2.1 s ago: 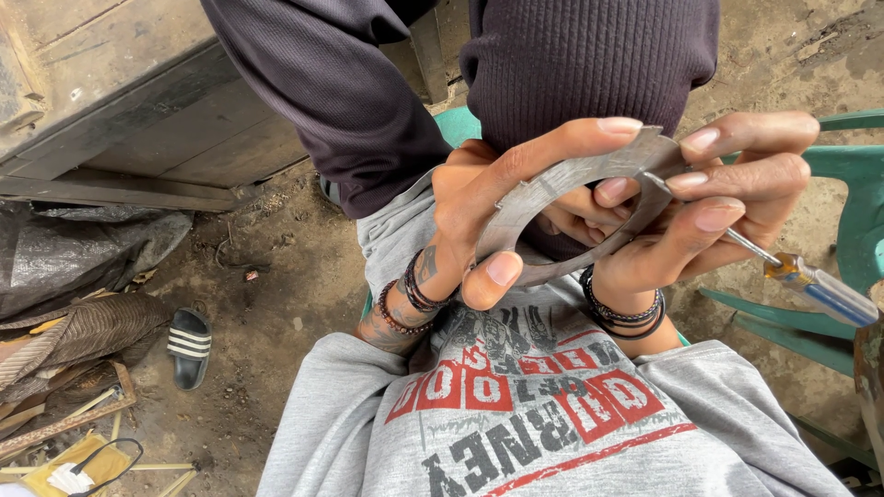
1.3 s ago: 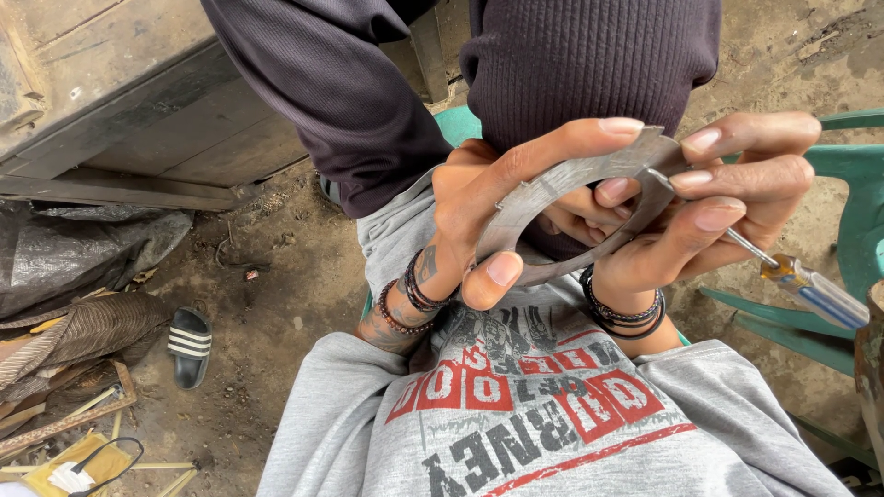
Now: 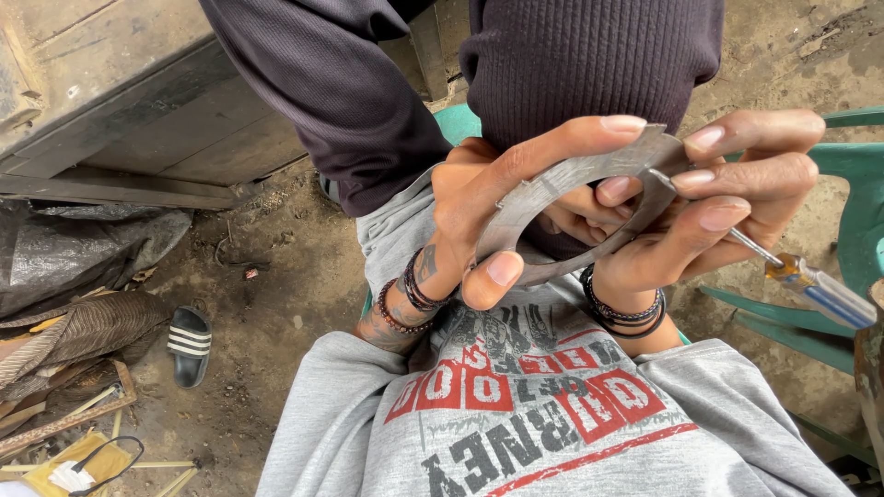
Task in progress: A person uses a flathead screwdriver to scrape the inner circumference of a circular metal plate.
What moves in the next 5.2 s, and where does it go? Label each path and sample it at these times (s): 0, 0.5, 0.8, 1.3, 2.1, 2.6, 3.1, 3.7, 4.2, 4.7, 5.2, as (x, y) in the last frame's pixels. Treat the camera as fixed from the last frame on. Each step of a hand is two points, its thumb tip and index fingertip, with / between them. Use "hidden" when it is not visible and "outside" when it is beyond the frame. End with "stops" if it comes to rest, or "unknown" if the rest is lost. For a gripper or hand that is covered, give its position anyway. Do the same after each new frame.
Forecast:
flat gray metal ring plate: (568, 175) (567, 176) (568, 175) (568, 175) (569, 174) (566, 172) (563, 174) (561, 176) (565, 176) (569, 198) (574, 193)
flathead screwdriver with blue and yellow handle: (773, 260) (777, 259) (768, 260) (778, 258) (777, 258) (776, 256) (780, 248) (780, 246) (779, 258) (770, 283) (772, 275)
left hand: (629, 214)/(513, 257) (607, 224)/(515, 259) (660, 209)/(505, 257) (629, 216)/(518, 264) (579, 233)/(521, 234) (646, 208)/(505, 262) (661, 234)/(511, 268) (611, 243)/(512, 282) (621, 229)/(515, 277) (525, 268)/(622, 151) (554, 260)/(631, 146)
right hand: (740, 187)/(683, 194) (739, 188)/(682, 194) (735, 191)/(686, 191) (733, 193)/(680, 194) (742, 187)/(684, 194) (732, 192)/(687, 186) (732, 200)/(679, 193) (730, 201)/(675, 190) (733, 205)/(683, 192) (698, 227)/(652, 186) (709, 221)/(666, 190)

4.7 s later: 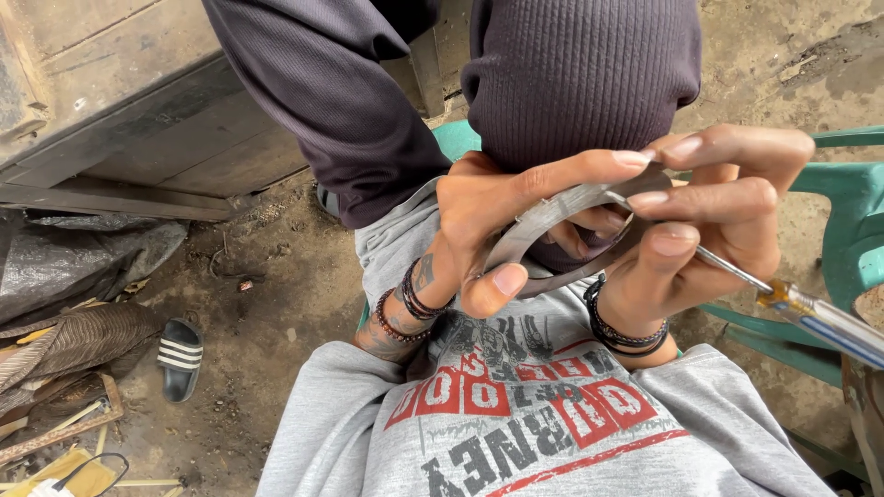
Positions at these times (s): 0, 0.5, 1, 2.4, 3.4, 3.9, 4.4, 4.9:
left hand: (526, 268)/(617, 160) (553, 261)/(625, 155) (533, 263)/(618, 154) (535, 267)/(626, 162) (531, 266)/(621, 163) (530, 269)/(621, 165) (532, 271)/(623, 165) (524, 267)/(625, 169)
right hand: (687, 229)/(645, 193) (697, 223)/(658, 197) (693, 214)/(655, 196) (697, 219)/(658, 199) (695, 218)/(653, 204) (690, 219)/(656, 199) (692, 228)/(655, 202) (707, 224)/(654, 192)

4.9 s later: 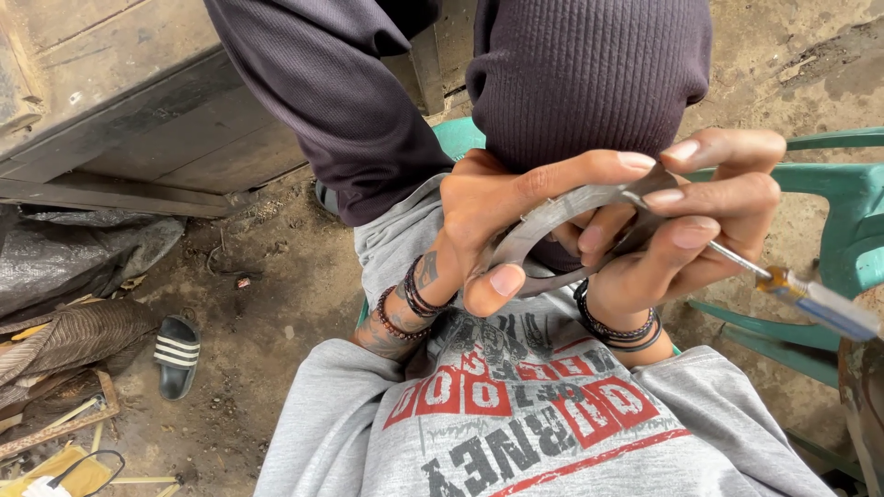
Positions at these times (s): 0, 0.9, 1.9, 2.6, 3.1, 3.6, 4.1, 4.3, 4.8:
right hand: (709, 223)/(655, 191) (708, 220)/(653, 195) (706, 220)/(652, 199) (702, 219)/(643, 204) (700, 217)/(649, 201) (699, 219)/(643, 203) (702, 220)/(652, 199) (706, 217)/(657, 192) (704, 215)/(658, 190)

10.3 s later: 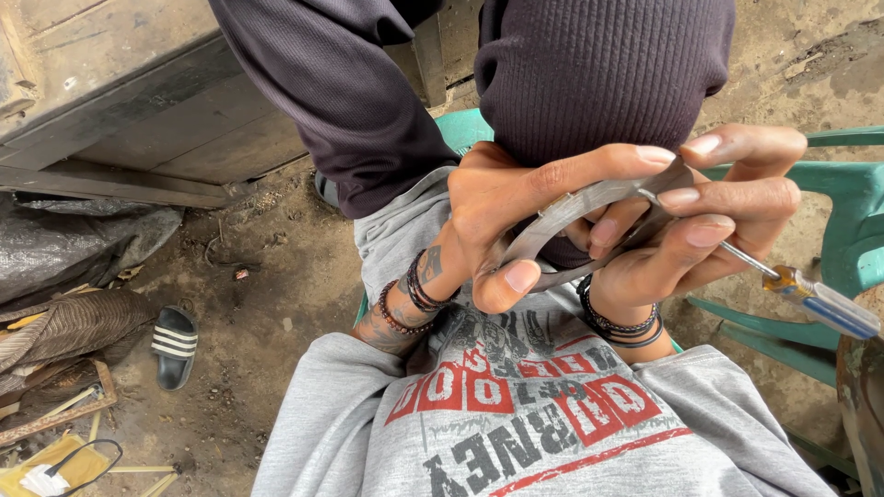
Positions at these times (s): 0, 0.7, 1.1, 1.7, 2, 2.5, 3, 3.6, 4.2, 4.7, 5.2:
flathead screwdriver with blue and yellow handle: (765, 269) (772, 259) (758, 271) (736, 259) (730, 266) (727, 263) (749, 264) (738, 263) (750, 264) stops
right hand: (720, 215)/(678, 191) (722, 218)/(673, 191) (794, 276)/(671, 191) (764, 240)/(711, 193) (727, 228)/(692, 198) (748, 232)/(690, 177) (763, 238)/(654, 188) (722, 225)/(663, 185) (735, 223)/(665, 187) (742, 217)/(673, 186) (745, 217)/(672, 186)

